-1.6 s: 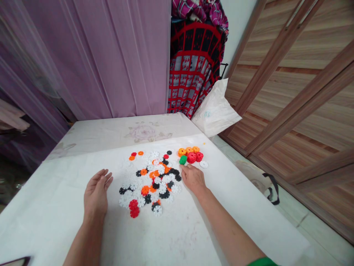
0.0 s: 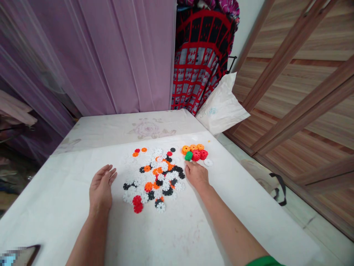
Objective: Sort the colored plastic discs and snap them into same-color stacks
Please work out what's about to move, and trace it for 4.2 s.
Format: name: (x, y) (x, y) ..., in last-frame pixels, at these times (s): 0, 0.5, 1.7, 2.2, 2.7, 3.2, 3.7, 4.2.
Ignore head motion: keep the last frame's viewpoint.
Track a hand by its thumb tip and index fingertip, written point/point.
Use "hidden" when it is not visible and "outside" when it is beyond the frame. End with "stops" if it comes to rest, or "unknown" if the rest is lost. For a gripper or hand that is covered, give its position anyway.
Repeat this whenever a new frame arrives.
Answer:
pile of mixed plastic discs: (157, 178) (157, 178) (159, 173) (156, 172) (158, 175) (156, 173) (155, 171) (156, 175)
left hand: (110, 170)/(109, 167) (111, 170)/(110, 167) (155, 188)/(151, 174) (180, 181)/(173, 166) (152, 185)/(143, 171) (163, 200)/(158, 181) (167, 200)/(168, 187) (143, 187)/(144, 178)
right hand: (188, 166)/(186, 164) (189, 166)/(186, 164) (190, 174)/(184, 172) (192, 171)/(186, 169) (188, 175)/(182, 172) (175, 186)/(166, 183) (184, 178)/(177, 175) (183, 179)/(176, 177)

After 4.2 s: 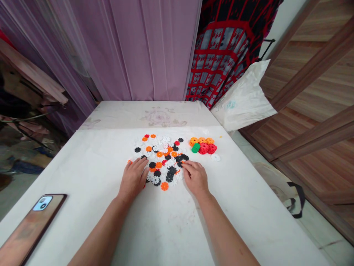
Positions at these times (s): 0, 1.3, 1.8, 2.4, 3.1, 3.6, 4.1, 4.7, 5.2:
stack of white plastic discs: hidden (180, 177) (181, 174) (191, 166) (177, 161) (186, 162) (185, 162) (177, 175) (178, 173)
left hand: (147, 168)/(149, 161) (132, 157)/(134, 152) (131, 156)/(134, 152) (135, 156)/(135, 153) (138, 157)/(138, 153) (138, 158)/(140, 153) stops
right hand: (186, 168)/(179, 165) (181, 178)/(176, 173) (181, 177)/(177, 170) (192, 170)/(190, 161) (176, 164)/(174, 156) (186, 166)/(184, 158) (186, 166)/(183, 157) (178, 178)/(175, 173) (179, 177)/(176, 170)

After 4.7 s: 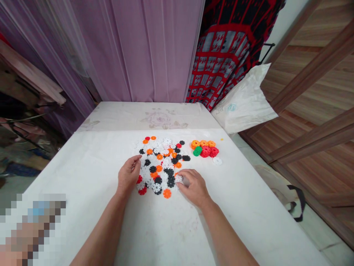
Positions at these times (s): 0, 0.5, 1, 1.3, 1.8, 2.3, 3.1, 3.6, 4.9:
stack of white plastic discs: (179, 179) (179, 177) (189, 166) (187, 165) (186, 168) (185, 170) (177, 186) (188, 177) (184, 169)
right hand: (179, 182)/(177, 177) (181, 181)/(178, 173) (188, 170)/(190, 160) (188, 169)/(189, 159) (186, 171)/(184, 163) (184, 173)/(182, 163) (177, 191)/(174, 181) (189, 182)/(187, 166) (184, 174)/(184, 160)

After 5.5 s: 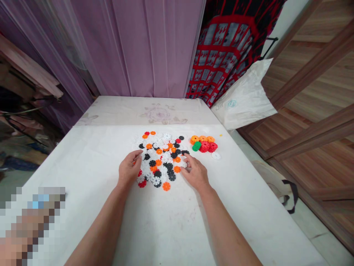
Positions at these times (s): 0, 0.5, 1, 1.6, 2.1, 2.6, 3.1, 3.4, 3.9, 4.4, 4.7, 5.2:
stack of white plastic discs: (184, 164) (171, 169) (164, 169) (175, 163) (186, 163) (185, 164) (185, 163) (182, 165) (163, 177) (164, 172) (163, 174) (173, 164)
right hand: (183, 167)/(183, 155) (172, 170)/(169, 170) (166, 174)/(163, 167) (176, 167)/(176, 162) (185, 166)/(187, 163) (184, 167)/(185, 163) (185, 167)/(185, 162) (181, 166)/(179, 168) (162, 178)/(162, 175) (163, 174)/(164, 171) (161, 176)/(163, 173) (174, 167)/(174, 163)

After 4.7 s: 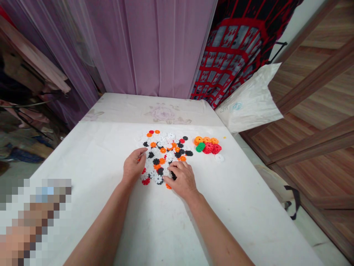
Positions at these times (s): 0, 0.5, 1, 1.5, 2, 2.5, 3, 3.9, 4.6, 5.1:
stack of white plastic discs: (166, 173) (177, 164) (188, 163) (187, 165) (187, 164) (186, 164) (185, 163) (156, 173) (160, 170) (188, 160)
right hand: (164, 175)/(166, 172) (177, 167)/(178, 162) (188, 165)/(188, 162) (186, 167)/(187, 161) (186, 167)/(186, 162) (185, 166)/(185, 161) (184, 166)/(184, 161) (151, 179)/(155, 159) (160, 173)/(159, 169) (189, 163)/(189, 160)

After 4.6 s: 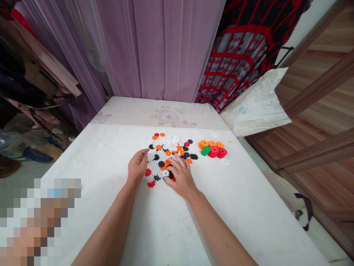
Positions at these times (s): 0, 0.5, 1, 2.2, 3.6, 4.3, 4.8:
stack of white plastic discs: (165, 173) (193, 163) (190, 166) (173, 159) (194, 165) (190, 166) (190, 166)
right hand: (165, 175)/(164, 171) (194, 166)/(194, 163) (191, 168)/(191, 165) (174, 163)/(174, 159) (195, 166)/(195, 163) (191, 168)/(191, 165) (192, 168)/(191, 163)

